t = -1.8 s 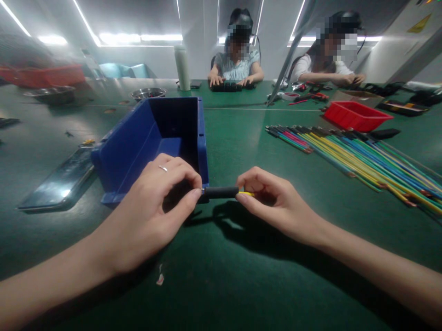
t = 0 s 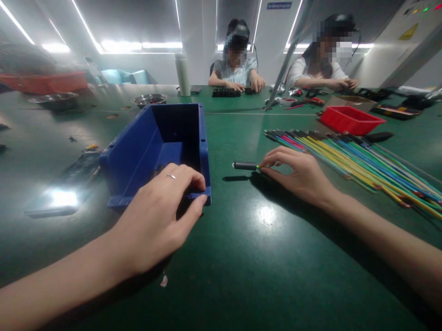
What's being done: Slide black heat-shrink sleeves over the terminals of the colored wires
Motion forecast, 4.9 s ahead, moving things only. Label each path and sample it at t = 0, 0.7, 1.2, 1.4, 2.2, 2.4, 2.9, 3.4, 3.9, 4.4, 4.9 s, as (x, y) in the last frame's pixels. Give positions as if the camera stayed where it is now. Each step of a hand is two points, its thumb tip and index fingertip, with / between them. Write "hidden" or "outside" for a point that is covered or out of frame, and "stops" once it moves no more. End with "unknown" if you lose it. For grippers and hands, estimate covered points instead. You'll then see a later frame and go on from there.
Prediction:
yellow-green wire with black sleeve: (256, 166) (256, 169) (256, 167) (258, 163) (271, 148) (273, 146) (276, 142) (281, 142) (276, 141) stops
left hand: (203, 193)/(203, 193) (203, 194)/(202, 193) (201, 194)/(201, 193) (202, 193)/(202, 193) (206, 193)/(204, 193) (207, 195)/(205, 194) (207, 195)/(205, 193) (212, 195)/(208, 193) (209, 196)/(209, 191) (201, 194)/(206, 191) (212, 232)/(227, 240)
right hand: (260, 170)/(262, 172) (269, 171)/(270, 169) (264, 167)/(268, 170) (266, 163)/(269, 165) (283, 149)/(282, 152) (284, 147)/(285, 151) (284, 148)/(288, 152) (286, 146)/(291, 149) (286, 144)/(287, 149) (251, 169)/(252, 173) (225, 209)/(230, 213)

